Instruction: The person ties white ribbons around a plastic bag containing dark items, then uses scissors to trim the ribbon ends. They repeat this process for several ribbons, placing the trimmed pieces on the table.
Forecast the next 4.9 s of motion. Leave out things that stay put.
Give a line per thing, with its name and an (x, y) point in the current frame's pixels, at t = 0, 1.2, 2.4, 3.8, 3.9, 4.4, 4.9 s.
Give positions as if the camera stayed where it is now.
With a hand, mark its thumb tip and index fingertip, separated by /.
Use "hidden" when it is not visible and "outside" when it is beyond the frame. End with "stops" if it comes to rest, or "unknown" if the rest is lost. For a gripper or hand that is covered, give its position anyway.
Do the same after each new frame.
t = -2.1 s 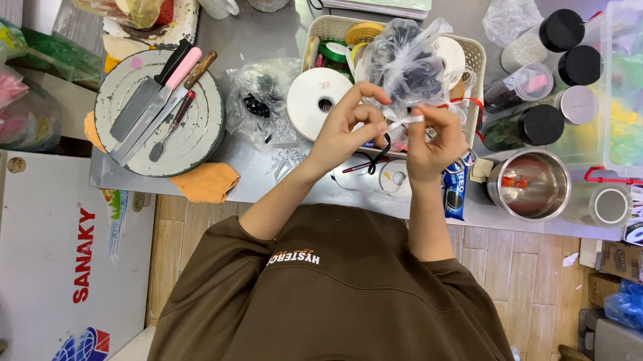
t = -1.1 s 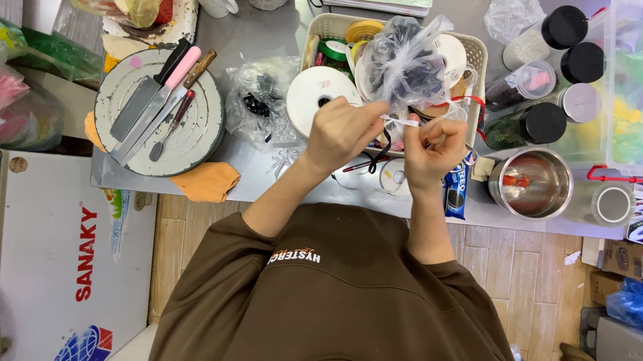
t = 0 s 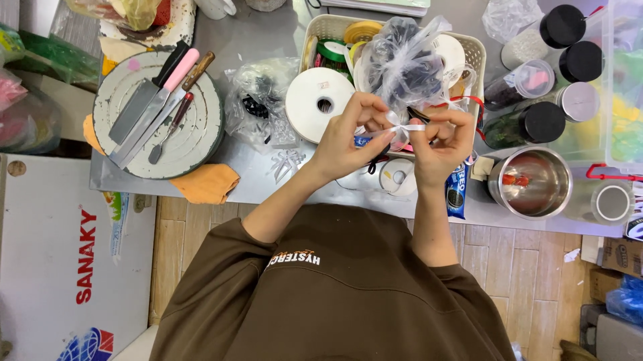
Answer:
small white ribbon bow: (400, 127) (394, 124) (383, 118) (397, 114) stops
left hand: (387, 136)/(379, 109) (383, 117)/(380, 110) (371, 106)/(364, 91) (397, 130)/(385, 94) (398, 132)/(384, 95) (394, 124)/(384, 104) (390, 127)/(386, 95)
right hand: (414, 119)/(436, 119) (405, 118)/(416, 127) (400, 138)/(414, 116) (399, 118)/(409, 121) (400, 117)/(408, 122) (404, 116)/(410, 128) (403, 119)/(413, 119)

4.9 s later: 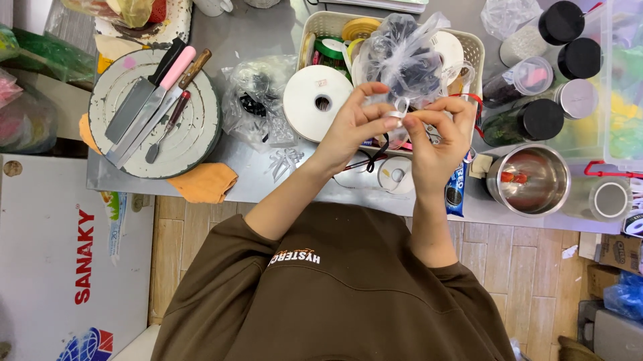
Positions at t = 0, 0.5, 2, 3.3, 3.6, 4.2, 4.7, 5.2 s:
small white ribbon bow: (400, 112) (399, 118) (399, 111) (379, 123) (378, 146) (386, 144) (366, 108) (382, 109)
metal scissors: hidden hidden (438, 137) (452, 144) (417, 142) (439, 128) (417, 171) (389, 160)
left hand: (389, 125)/(385, 92) (389, 122)/(385, 91) (382, 143)/(391, 128) (371, 157)/(388, 129) (370, 169)/(387, 145) (384, 161)/(395, 142) (362, 124)/(368, 94) (370, 141)/(387, 106)
right hand: (402, 117)/(412, 116) (394, 127)/(409, 121) (441, 129)/(449, 109) (429, 159)/(465, 125) (391, 142)/(414, 113) (413, 111)/(446, 112) (398, 195)/(404, 136) (386, 189)/(375, 146)

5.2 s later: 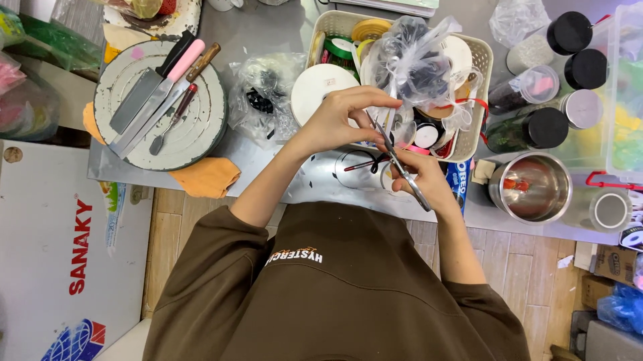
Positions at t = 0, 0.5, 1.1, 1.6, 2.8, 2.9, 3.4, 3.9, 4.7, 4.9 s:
small white ribbon bow: (390, 108) (387, 110) (404, 118) (408, 124) (400, 119) (401, 120) (389, 124) (390, 128) (394, 204) (375, 247)
metal scissors: (395, 160) (389, 159) hidden hidden hidden hidden hidden hidden hidden (416, 153)
left hand: (377, 140)/(395, 105) (375, 145)/(391, 107) (371, 162)/(397, 141) (390, 129)/(378, 116) (387, 114)/(387, 104) (388, 114)/(385, 104) (373, 112)/(374, 94) (383, 127)/(383, 104) (387, 189)/(384, 176) (371, 204)/(362, 198)
right hand: (391, 188)/(380, 146) (376, 185)/(378, 160) (418, 133)/(410, 124) (398, 133)/(399, 126) (410, 124)/(411, 119) (414, 127)/(415, 123) (400, 143)/(399, 118) (398, 134)/(405, 126) (400, 170)/(409, 167) (389, 197)/(399, 195)

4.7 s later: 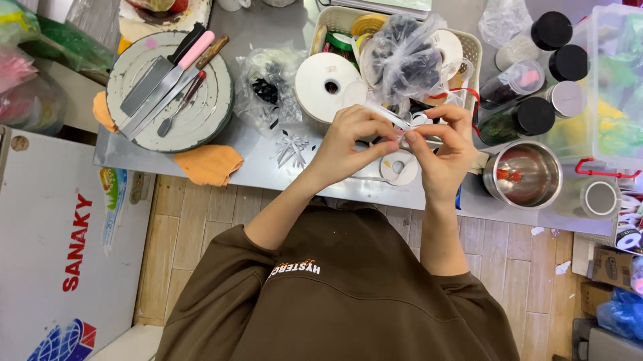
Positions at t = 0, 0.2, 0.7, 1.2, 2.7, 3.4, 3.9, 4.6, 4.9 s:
small white ribbon bow: (404, 135) (386, 176) (359, 323) (334, 353) (275, 165) (278, 152) (281, 141) hidden hidden
large white ribbon spool: (330, 86) (330, 86) (330, 86) (330, 86) (330, 86) (328, 76) (338, 75) stops
length of white ribbon: hidden hidden hidden hidden hidden (431, 130) (411, 142) (390, 134) (411, 114)
left hand: (393, 149)/(390, 138) (377, 165)/(369, 159) (362, 260)/(355, 250) (345, 281)/(349, 277) (286, 170)/(282, 161) (338, 122)/(329, 75) (380, 132)/(385, 116) (382, 123)/(372, 128) (385, 109)/(383, 115)
right hand: (404, 134)/(413, 131) (394, 161)/(404, 157) (375, 251)/(382, 249) (354, 284)/(361, 281) (323, 169)/(328, 164) (474, 134)/(465, 145) (429, 146)/(432, 149) (419, 142)/(397, 141) (445, 120)/(436, 129)

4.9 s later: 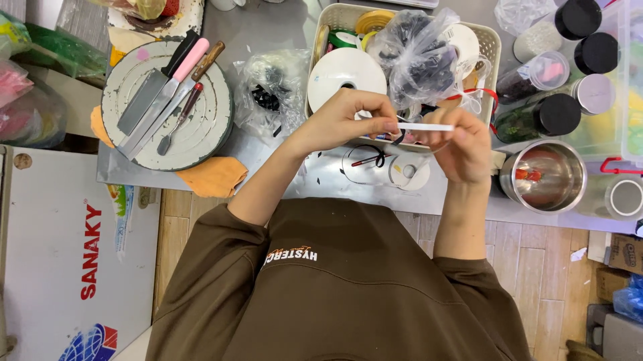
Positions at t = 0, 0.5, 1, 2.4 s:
length of white ribbon: (422, 127) (421, 134) (394, 97) (376, 110)
left hand: (394, 126)/(392, 130) (389, 139)/(395, 137) (380, 102)/(387, 91) (371, 115)/(382, 107)
right hand: (460, 134)/(449, 142) (474, 125)/(463, 132) (399, 105)/(401, 99) (382, 116)/(377, 109)

